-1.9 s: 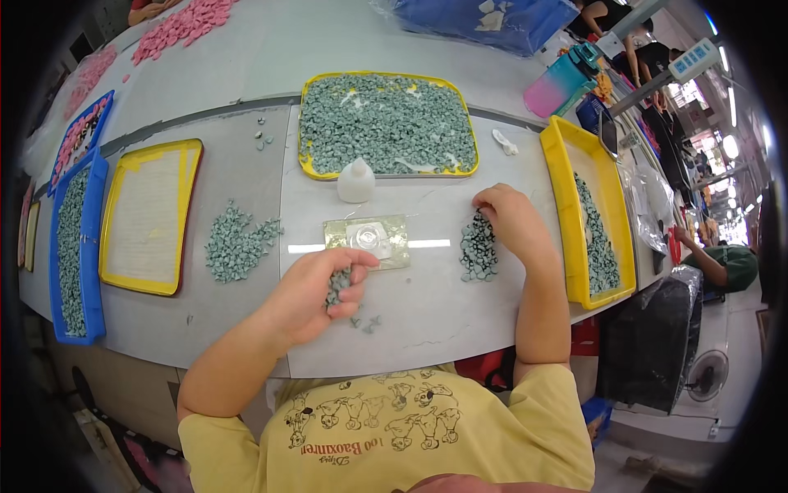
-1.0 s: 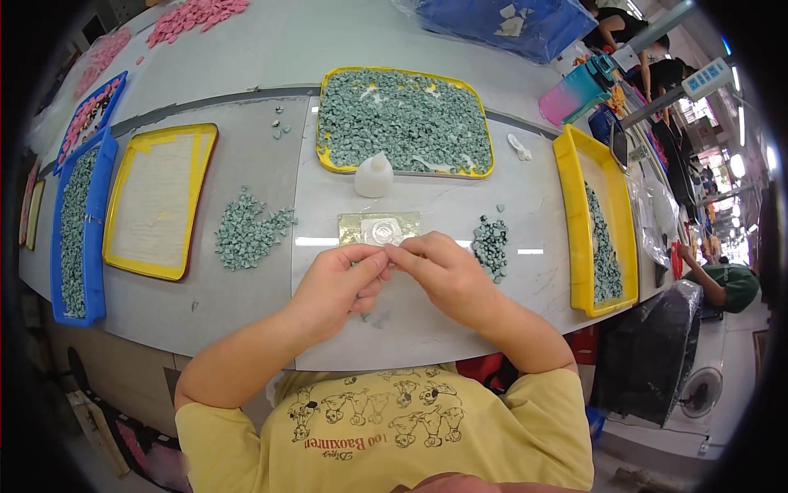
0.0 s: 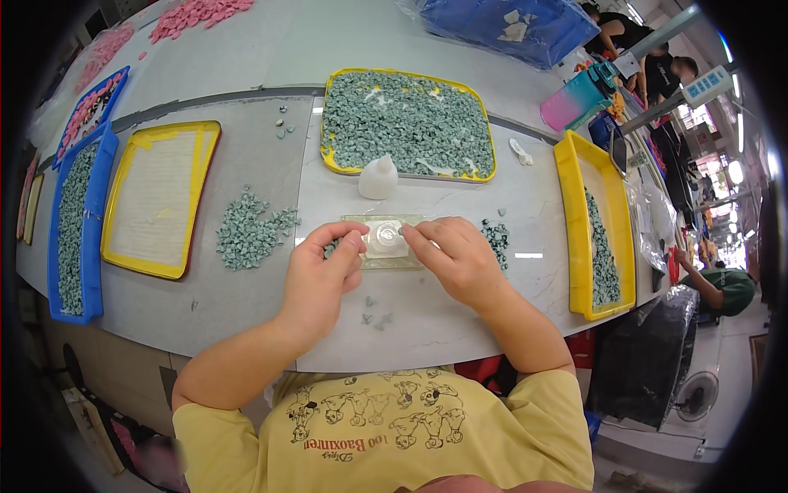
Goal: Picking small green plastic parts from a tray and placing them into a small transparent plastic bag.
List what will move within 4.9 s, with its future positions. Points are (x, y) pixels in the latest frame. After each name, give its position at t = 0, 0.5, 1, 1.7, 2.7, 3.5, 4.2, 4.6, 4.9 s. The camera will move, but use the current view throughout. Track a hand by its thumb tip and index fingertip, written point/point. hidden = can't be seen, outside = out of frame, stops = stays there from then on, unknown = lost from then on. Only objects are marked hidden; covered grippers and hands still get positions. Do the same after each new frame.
handful of small green plastic parts: (330, 249) (313, 247) (311, 250) hidden hidden hidden (362, 270) (367, 273) (357, 268)
small green and black plastic part: (401, 230) (377, 237) (369, 243) (379, 248) (371, 264) hidden hidden hidden hidden
small green and black plastic part: hidden hidden hidden hidden hidden hidden (398, 262) (400, 255) (388, 227)
left hand: (357, 238)/(365, 234) (338, 233)/(339, 229) (335, 238)/(335, 229) (356, 249)/(353, 271) (365, 251)/(353, 283) (376, 260)/(373, 287) (390, 262)/(397, 274) (392, 263)/(396, 272) (382, 265)/(386, 262)
right hand: (426, 251)/(411, 230) (403, 260)/(386, 236) (396, 267)/(377, 242) (389, 250)/(387, 255) (387, 275)/(379, 267) (495, 208)/(497, 200) (409, 267)/(406, 250) (413, 266)/(404, 250) (412, 247)/(397, 227)

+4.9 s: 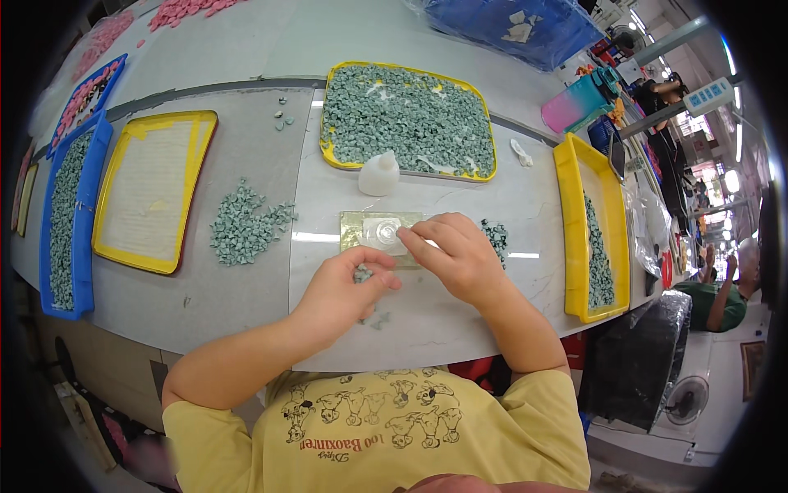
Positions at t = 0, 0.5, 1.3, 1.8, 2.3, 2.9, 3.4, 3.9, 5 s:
handful of small green plastic parts: (362, 274) (323, 263) hidden hidden hidden hidden hidden hidden (344, 248)
small green and black plastic part: (398, 230) (370, 242) (361, 265) (356, 278) (348, 286) (346, 291) (336, 292) hidden hidden
left hand: (390, 272)/(393, 267) (352, 256)/(353, 257) (338, 252)/(334, 284) (347, 258)/(332, 295) (336, 265)/(333, 302) (335, 276)/(338, 306) (326, 282)/(316, 305) (417, 272)/(397, 294) (355, 186)/(356, 214)
right hand: (422, 252)/(408, 231) (398, 269)/(378, 243) (369, 272)/(370, 266) (373, 290)/(364, 282) (359, 297)/(350, 290) (360, 295)/(351, 297) (348, 300)/(336, 295) (518, 243)/(523, 194) (501, 192)/(498, 165)

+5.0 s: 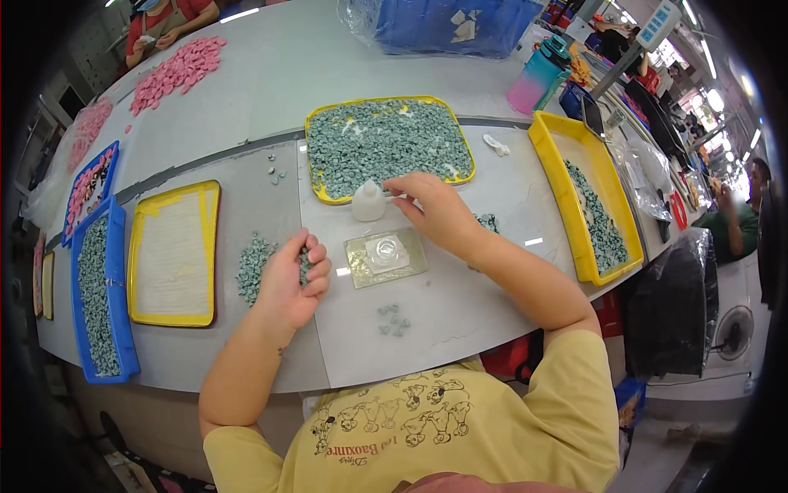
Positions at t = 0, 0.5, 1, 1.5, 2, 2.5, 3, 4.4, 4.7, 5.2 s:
handful of small green plastic parts: (304, 264) (315, 251) (332, 256) (310, 270) (312, 288) (300, 277) (282, 276) hidden (271, 302) (276, 296)
small green and black plastic part: hidden hidden hidden hidden (339, 248) (323, 261) (316, 248) (308, 248) (299, 254) (296, 265)
left hand: (302, 229)/(305, 244) (315, 227)/(324, 228) (336, 239)/(349, 239) (314, 248)/(328, 248) (321, 259)/(335, 266) (315, 265)/(326, 269) (296, 269)/(308, 266) (279, 271)/(284, 276) (278, 274)/(286, 279) (280, 266)/(284, 273)
right hand: (400, 202)/(390, 186) (397, 192)/(387, 183) (456, 195)/(453, 194) (434, 212)/(435, 206) (353, 254)/(341, 243) (337, 275)/(325, 262) (336, 263)/(319, 248) (313, 253)/(315, 250) (304, 254)/(305, 255) (306, 270)/(298, 263)

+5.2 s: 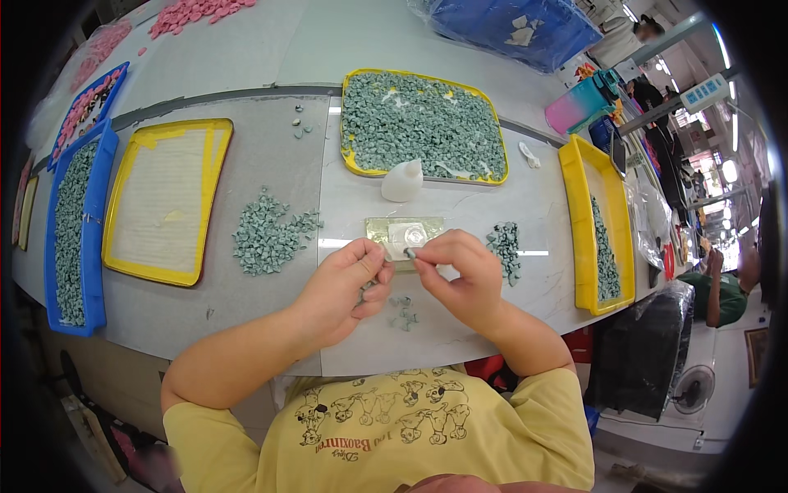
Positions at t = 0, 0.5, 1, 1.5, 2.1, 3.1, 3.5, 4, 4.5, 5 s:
handful of small green plastic parts: (366, 291) (380, 286) (365, 258) (392, 273) (386, 278) (377, 259) (360, 255) hidden hidden hidden
small green and black plastic part: hidden hidden hidden hidden (440, 267) (438, 236) (419, 242) (411, 250) (396, 263) (382, 273)
left hand: (380, 249)/(383, 259) (393, 245)/(396, 261) (389, 250)/(385, 266) (420, 269)/(406, 282) (411, 273)/(417, 280) (404, 253)/(411, 248) (384, 249)/(385, 250) (371, 250)/(371, 273) (374, 261)/(375, 282) (373, 261)/(374, 286)
right hand: (421, 263)/(421, 252) (423, 273)/(418, 260) (415, 274)/(410, 259) (496, 242)/(486, 230) (449, 270)/(449, 255) (456, 256)/(447, 238) (440, 266)/(427, 243) (428, 266)/(418, 252) (405, 267)/(403, 267) (395, 284)/(393, 277)

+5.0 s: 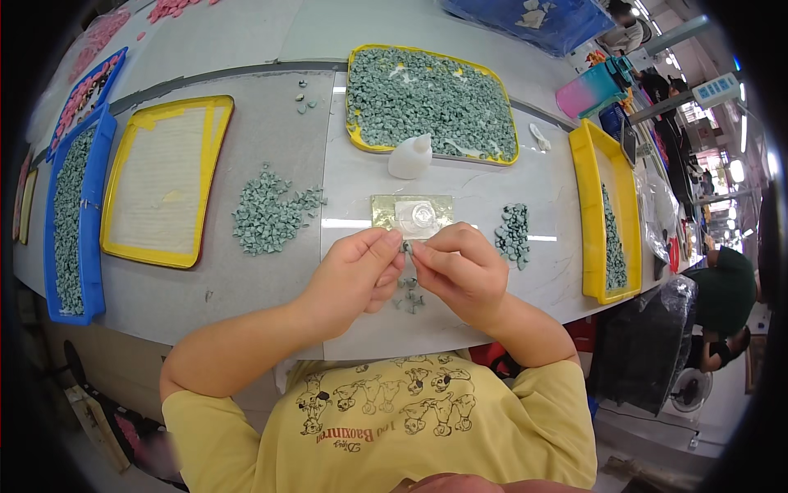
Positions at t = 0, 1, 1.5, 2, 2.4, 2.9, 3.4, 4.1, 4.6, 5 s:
handful of small green plastic parts: hidden hidden (417, 268) (408, 250) (408, 257) (388, 241) (377, 239) hidden hidden hidden
small green and black plastic part: hidden hidden (469, 255) (455, 245) (452, 248) (452, 210) (438, 216) (432, 237) (409, 249) (397, 247)
left hand: (397, 232)/(396, 262) (443, 274)/(438, 293) (450, 265)/(456, 266) (445, 247)/(450, 248) (442, 254)/(448, 252) (419, 237)/(424, 236) (410, 231)/(416, 233) (394, 239)/(390, 264) (384, 240)/(387, 268) (381, 236)/(381, 265)
right hand: (420, 260)/(421, 251) (528, 248)/(523, 240) (481, 260)/(480, 243) (469, 260)/(468, 244) (468, 264)/(467, 246) (476, 236)/(464, 210) (461, 242)/(451, 217) (442, 248)/(444, 239) (419, 262)/(419, 252) (415, 261)/(411, 251)

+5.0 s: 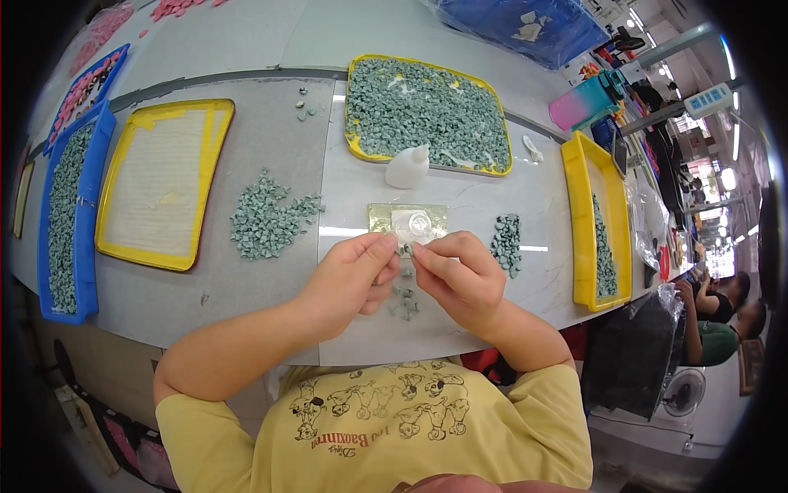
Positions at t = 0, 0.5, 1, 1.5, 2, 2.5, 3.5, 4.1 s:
small green and black plastic part: (406, 249) (403, 257) (402, 260) (422, 261) hidden hidden hidden hidden
small green and black plastic part: hidden hidden hidden hidden hidden (504, 215) hidden (626, 252)
left hand: (391, 239)/(391, 266) (396, 242)/(385, 273) (390, 247)/(389, 276) (413, 254)/(408, 273) (429, 261)/(418, 286) (416, 249)/(430, 254) (617, 306)/(611, 316) (603, 263)/(600, 262)
right hand: (421, 263)/(420, 252) (417, 277)/(417, 260) (413, 273)/(411, 262) (430, 271)/(429, 260) (528, 220)/(524, 214) (506, 224)/(504, 211) (629, 320)/(631, 309) (623, 270)/(630, 261)

